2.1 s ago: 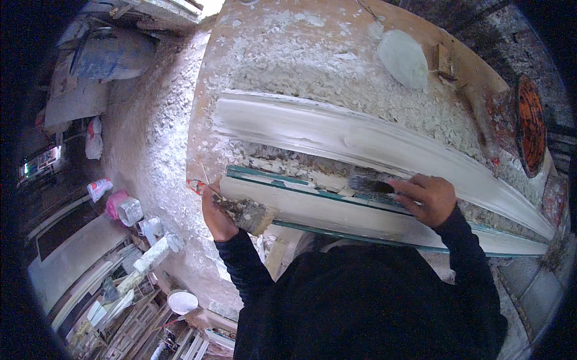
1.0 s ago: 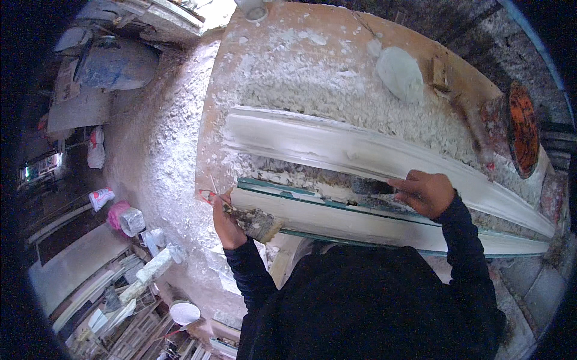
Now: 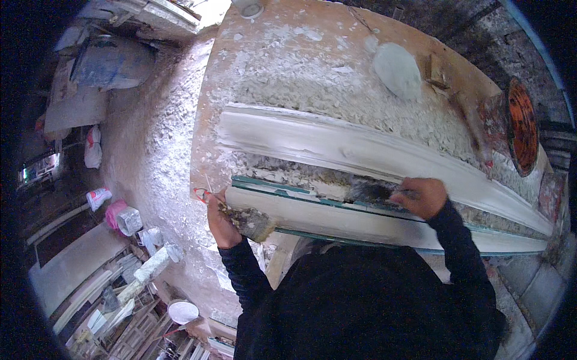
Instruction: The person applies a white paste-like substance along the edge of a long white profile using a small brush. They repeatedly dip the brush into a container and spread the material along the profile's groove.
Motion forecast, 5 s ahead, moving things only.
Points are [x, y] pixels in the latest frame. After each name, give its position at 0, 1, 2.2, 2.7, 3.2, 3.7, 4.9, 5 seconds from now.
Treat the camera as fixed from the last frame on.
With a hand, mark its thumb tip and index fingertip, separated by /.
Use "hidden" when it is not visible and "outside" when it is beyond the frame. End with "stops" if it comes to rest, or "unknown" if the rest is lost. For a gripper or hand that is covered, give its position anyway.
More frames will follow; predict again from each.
metal putty knife: [381, 193] [380, 193] [376, 186] [400, 183] [392, 186] [287, 165] [354, 102] [354, 101]
left hand: [209, 196]/[228, 189] [211, 194]/[230, 189] [212, 192]/[228, 195] [210, 194]/[225, 198] [212, 194]/[226, 197] [213, 190]/[225, 194] [212, 184]/[224, 189] [212, 181]/[225, 186]
right hand: [396, 196]/[407, 192] [393, 196]/[406, 188] [385, 199]/[398, 193] [396, 195]/[408, 187] [402, 194]/[416, 186] [301, 177]/[304, 163] [351, 135]/[368, 115] [352, 133]/[369, 112]

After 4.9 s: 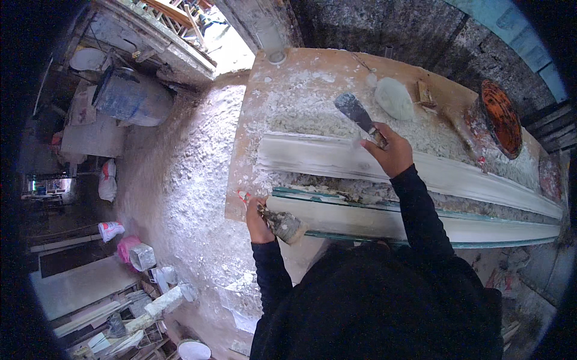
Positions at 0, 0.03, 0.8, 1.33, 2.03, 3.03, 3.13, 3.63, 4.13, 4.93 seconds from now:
plaster-crusted paintbrush with red loop: [277, 221] [277, 219] [280, 226] [281, 226] [282, 230] [278, 232] [278, 231] [279, 234] [280, 232] [276, 227]
metal putty knife: [363, 121] [363, 120] [413, 194] [399, 195] [395, 192] [353, 189] [335, 185] [332, 185] [319, 184] [336, 167]
left hand: [249, 198]/[260, 203] [249, 197]/[261, 201] [251, 207]/[264, 198] [254, 207]/[269, 197] [253, 209]/[268, 200] [251, 212]/[268, 204] [250, 212]/[269, 204] [252, 213]/[270, 205] [250, 213]/[267, 205] [247, 207]/[264, 208]
right hand: [365, 145]/[375, 130] [365, 143]/[375, 127] [420, 203]/[420, 191] [410, 202]/[409, 193] [405, 200]/[404, 189] [361, 196]/[362, 187] [345, 196]/[346, 187] [344, 192]/[348, 186] [328, 192]/[331, 185] [348, 175]/[350, 168]

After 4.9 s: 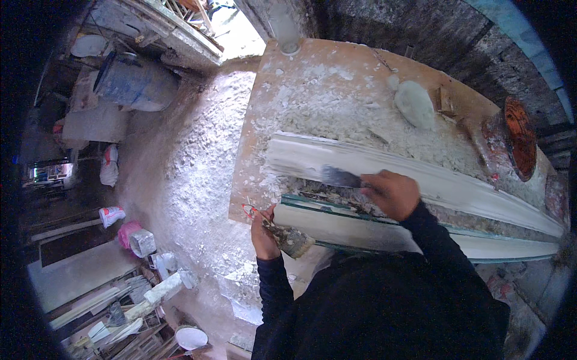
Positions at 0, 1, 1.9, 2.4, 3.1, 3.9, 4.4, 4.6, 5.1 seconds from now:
plaster-crusted paintbrush with red loop: [284, 236] [278, 241] [278, 239] [279, 239] [281, 238] [274, 232] [339, 221] [440, 231] [453, 227]
metal putty knife: [352, 180] [417, 213] [394, 222] [375, 214] [381, 226] [459, 245] [481, 263] [498, 260] [522, 251]
left hand: [254, 213]/[272, 215] [255, 213]/[269, 219] [251, 214]/[264, 220] [252, 214]/[270, 216] [256, 213]/[269, 223] [251, 209]/[262, 217] [310, 212]/[318, 204] [428, 228]/[428, 218] [451, 230]/[439, 221]
right hand: [365, 191]/[367, 183] [425, 229]/[429, 214] [404, 237]/[407, 223] [387, 227]/[387, 214] [403, 237]/[391, 227] [471, 259]/[465, 248] [482, 277]/[486, 264] [500, 272]/[502, 263] [523, 258]/[523, 258]

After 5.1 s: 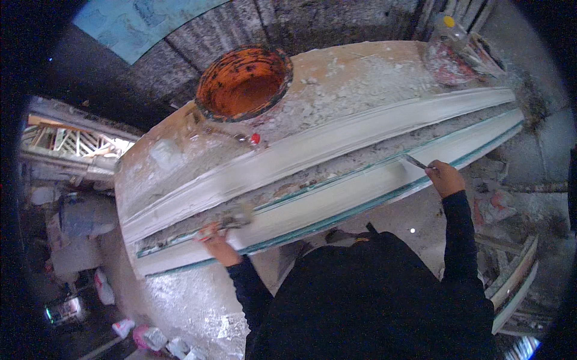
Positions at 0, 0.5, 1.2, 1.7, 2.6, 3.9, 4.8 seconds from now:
plaster-crusted paintbrush with red loop: [229, 221] [267, 203] [164, 249] [152, 251] [142, 282] [145, 262] [129, 282]
metal putty knife: [419, 164] [378, 159] [246, 226] [185, 257] [171, 242] [216, 224] [230, 232]
left hand: [208, 228]/[202, 226] [248, 203]/[241, 200] [150, 251]/[146, 250] [143, 252]/[143, 250] [138, 292]/[140, 292] [137, 268]/[135, 267] [124, 283]/[125, 283]
right hand: [428, 170]/[432, 169] [390, 164]/[393, 159] [256, 227]/[259, 218] [187, 258]/[191, 249] [178, 243]/[174, 241] [215, 230]/[216, 221] [237, 238]/[233, 226]

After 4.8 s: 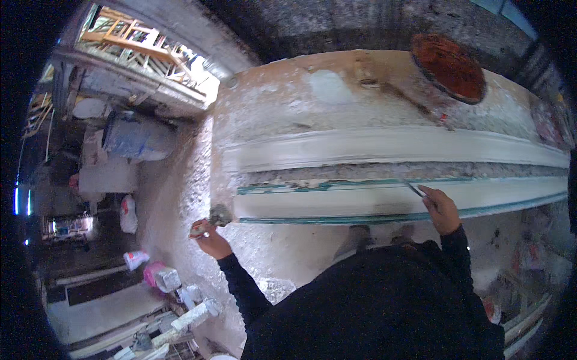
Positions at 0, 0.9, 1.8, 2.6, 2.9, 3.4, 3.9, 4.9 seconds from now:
plaster-crusted paintbrush with red loop: [215, 220] [507, 185] [563, 181] [560, 180] [558, 181] hidden [570, 180] [570, 180]
metal putty knife: [418, 192] [523, 248] [546, 262] hidden hidden hidden hidden [571, 177]
left hand: [206, 220]/[206, 220] [506, 185]/[506, 183] [564, 184]/[565, 177] [561, 180]/[560, 176] [559, 180]/[558, 176] unknown
right hand: [426, 199]/[423, 187] [522, 260]/[524, 253] [545, 268]/[546, 266] unknown

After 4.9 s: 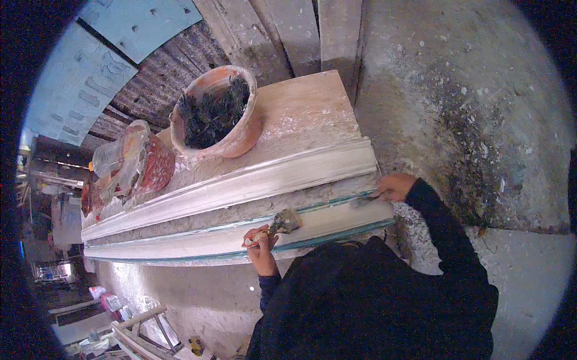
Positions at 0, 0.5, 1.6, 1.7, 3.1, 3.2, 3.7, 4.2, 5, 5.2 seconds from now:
metal putty knife: [370, 198] [356, 205] [391, 201] [393, 203] [408, 195] [387, 205] [389, 206] [396, 198] [387, 197] [387, 196]
right hand: [381, 201]/[373, 196] [369, 208]/[360, 202] [396, 207]/[394, 203] [397, 208]/[396, 204] [410, 206]/[409, 200] [396, 211]/[394, 207] [397, 215]/[396, 208] [402, 206]/[404, 203] [391, 204]/[393, 198] [390, 201]/[388, 196]

